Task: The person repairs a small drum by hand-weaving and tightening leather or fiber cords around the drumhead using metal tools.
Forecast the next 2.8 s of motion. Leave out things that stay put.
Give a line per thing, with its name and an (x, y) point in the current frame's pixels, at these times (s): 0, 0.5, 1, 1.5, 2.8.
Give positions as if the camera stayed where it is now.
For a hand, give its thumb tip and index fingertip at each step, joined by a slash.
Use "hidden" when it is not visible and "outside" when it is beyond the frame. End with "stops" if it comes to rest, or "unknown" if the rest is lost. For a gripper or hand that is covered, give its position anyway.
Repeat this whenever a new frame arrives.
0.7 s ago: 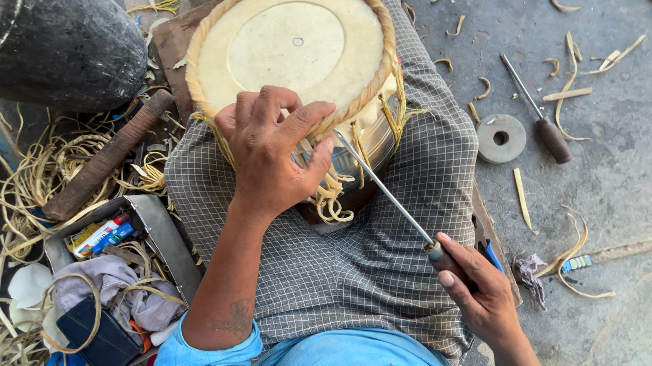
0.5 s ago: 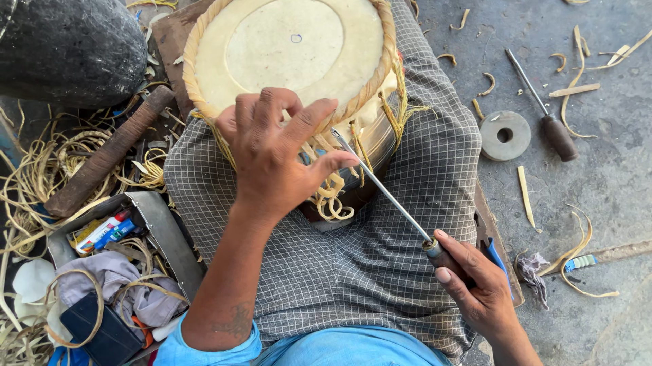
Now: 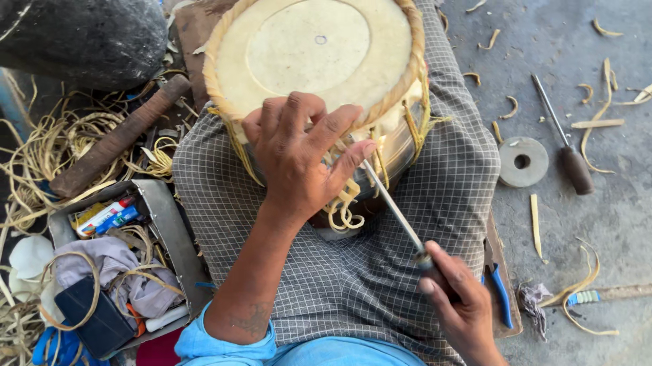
long metal awl with wooden handle: (405, 226) (393, 207) stops
rawhide lacing strip: (343, 208) (343, 208) (355, 202) (434, 242) (317, 235)
left hand: (375, 147)/(355, 115) (311, 155)/(323, 128) (332, 193)/(342, 183) (390, 238)/(381, 228) (341, 130)/(339, 120)
right hand: (425, 285)/(430, 246) (410, 243)/(408, 217) (368, 222)/(369, 205) (509, 285)/(496, 251) (427, 214)/(437, 206)

